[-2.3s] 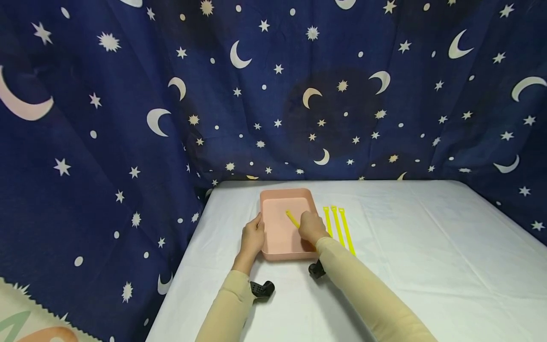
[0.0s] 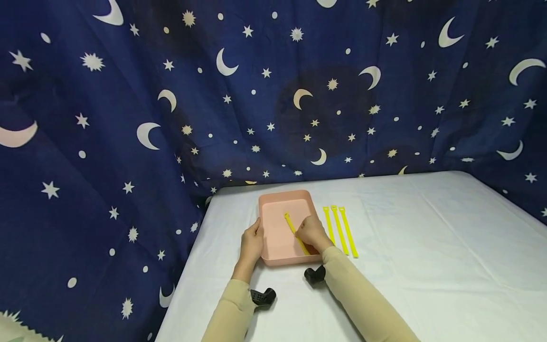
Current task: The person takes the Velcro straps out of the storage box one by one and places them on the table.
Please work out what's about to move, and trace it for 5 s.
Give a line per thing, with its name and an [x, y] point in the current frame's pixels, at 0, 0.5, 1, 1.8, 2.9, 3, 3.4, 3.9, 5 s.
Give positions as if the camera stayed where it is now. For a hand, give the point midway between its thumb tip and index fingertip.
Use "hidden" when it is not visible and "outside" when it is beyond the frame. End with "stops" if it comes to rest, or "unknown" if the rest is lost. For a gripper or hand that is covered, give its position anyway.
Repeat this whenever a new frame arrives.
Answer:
yellow Velcro strap: [297, 235] [297, 235] [299, 236] [302, 236] [309, 236] [308, 235] [310, 234] [313, 233] [325, 233]
right hand: [308, 235] [311, 235] [307, 233] [309, 232] [315, 229] [315, 229] [316, 228] [319, 227] [328, 223]

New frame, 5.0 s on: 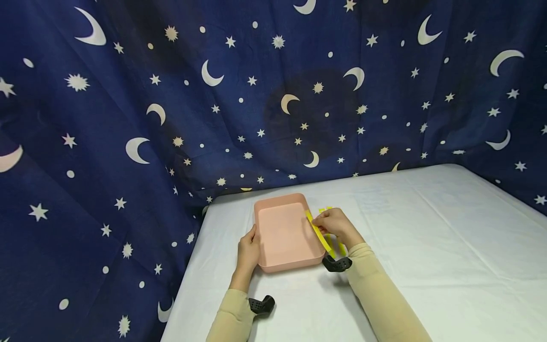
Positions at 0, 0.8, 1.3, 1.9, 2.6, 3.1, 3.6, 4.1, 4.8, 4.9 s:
yellow Velcro strap: [320, 235] [324, 230] [326, 231] [333, 231] [340, 230] [340, 230] [342, 230] [345, 231] [350, 230] [351, 229]
right hand: [322, 224] [328, 223] [329, 222] [336, 220] [342, 218] [344, 218] [345, 220] [347, 221] [353, 220] [354, 220]

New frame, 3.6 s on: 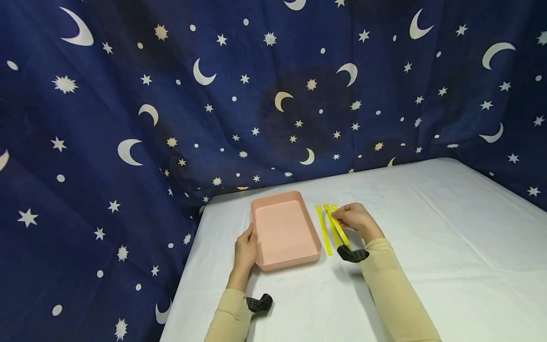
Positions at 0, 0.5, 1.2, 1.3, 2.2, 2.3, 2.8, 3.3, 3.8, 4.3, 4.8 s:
yellow Velcro strap: [338, 227] [341, 227] [346, 226] [347, 226] [355, 226] stops
right hand: [341, 216] [343, 217] [349, 217] [350, 217] [359, 217] [359, 217] [360, 218] [360, 221] [360, 223] stops

